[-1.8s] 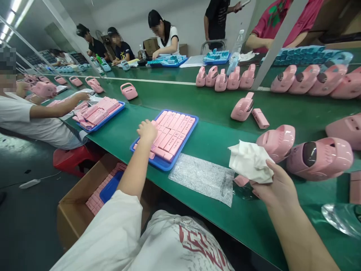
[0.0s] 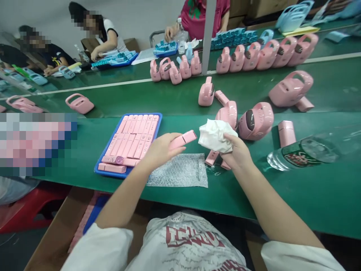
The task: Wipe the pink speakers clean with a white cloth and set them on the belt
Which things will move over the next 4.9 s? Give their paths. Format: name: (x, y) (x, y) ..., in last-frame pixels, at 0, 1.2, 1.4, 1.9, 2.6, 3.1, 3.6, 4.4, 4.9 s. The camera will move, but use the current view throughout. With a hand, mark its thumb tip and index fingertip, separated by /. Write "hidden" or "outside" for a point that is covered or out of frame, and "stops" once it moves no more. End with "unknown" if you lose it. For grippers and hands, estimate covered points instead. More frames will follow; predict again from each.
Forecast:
white cloth: (217, 135) (221, 133) (219, 134) (219, 135) (222, 135) (220, 136) (216, 135) (190, 143) (191, 150)
pink toy microphone: (182, 140) hidden hidden (183, 144) (195, 142) (192, 143) (194, 151) (197, 133) (195, 136)
left hand: (184, 147)/(182, 139) (174, 148)/(180, 148) (178, 150)/(182, 150) (182, 144)/(182, 140) (195, 146)/(196, 133) (194, 147)/(192, 136) (180, 133)/(202, 144) (193, 141)/(199, 144) (189, 140)/(198, 143)
right hand: (222, 133)/(224, 130) (225, 132)/(226, 129) (224, 133)/(225, 131) (223, 133)/(223, 128) (226, 131)/(224, 126) (223, 133)/(222, 128) (211, 145)/(205, 137) (194, 161)/(183, 153) (200, 153)/(189, 147)

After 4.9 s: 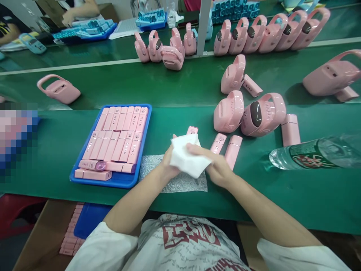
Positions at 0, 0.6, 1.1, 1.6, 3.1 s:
white cloth: (189, 155) (222, 138) (219, 139) (218, 139) (209, 170)
pink toy microphone: (191, 133) (208, 158) (207, 160) (207, 160) hidden
pink toy microphone: (92, 166) (92, 166) (99, 167) (57, 153) (194, 163)
left hand: (185, 141)/(195, 142) (208, 172)/(208, 154) (91, 176)/(98, 163) (44, 160)/(43, 146) (198, 181)/(201, 147)
right hand: (200, 159)/(187, 151) (231, 135)/(228, 127) (226, 136)/(224, 131) (225, 135)/(223, 130) (195, 152)/(195, 143)

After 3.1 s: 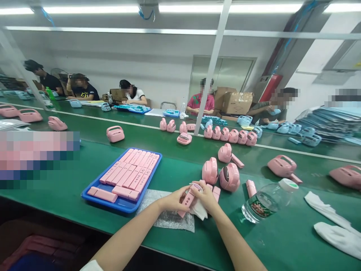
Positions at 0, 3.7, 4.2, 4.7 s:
pink toy microphone: (188, 200) hidden hidden (180, 193)
pink speaker with handle: (191, 127) hidden hidden (203, 121)
left hand: (190, 213)/(194, 188) (183, 138)/(182, 141) (184, 137)/(182, 143) (186, 137)/(185, 141)

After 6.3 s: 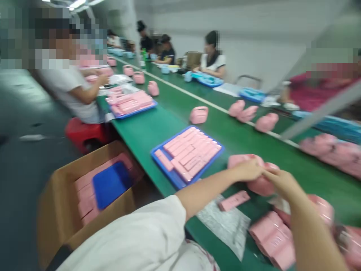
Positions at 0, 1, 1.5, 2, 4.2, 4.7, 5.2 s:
pink speaker with handle: (244, 164) (241, 165) (241, 165) (241, 165) (279, 121) (280, 120) (297, 116)
pink speaker with handle: (264, 181) (227, 189) (225, 191) (224, 194) hidden hidden hidden
pink speaker with handle: (267, 123) (266, 119) (261, 116) (263, 114) (271, 112) stops
left hand: (260, 173)/(260, 176) (282, 120)/(279, 116) (272, 115)/(268, 114) (274, 115)/(272, 111) (279, 122)/(288, 115) (280, 122)/(289, 113) (292, 117)/(283, 120)

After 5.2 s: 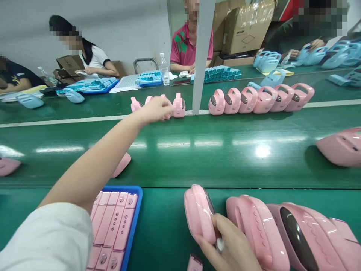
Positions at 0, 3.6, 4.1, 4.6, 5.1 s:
pink speaker with handle: (136, 105) hidden (90, 110) outside outside

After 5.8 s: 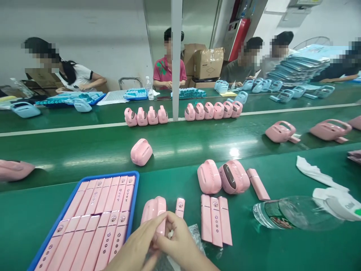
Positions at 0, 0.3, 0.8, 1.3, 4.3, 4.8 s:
pink speaker with handle: (154, 217) (153, 218) (171, 218) outside (252, 106) (252, 106)
pink speaker with handle: (142, 152) (142, 152) (142, 152) (142, 152) (142, 152) (165, 149)
left hand: (152, 248)/(167, 215) (150, 247)/(162, 211) (148, 236)/(146, 199) (207, 246)/(222, 225) (244, 214)/(246, 207) (165, 146)/(163, 146)
right hand: (151, 238)/(154, 227) (150, 243)/(154, 235) (185, 241)/(199, 242) outside unknown

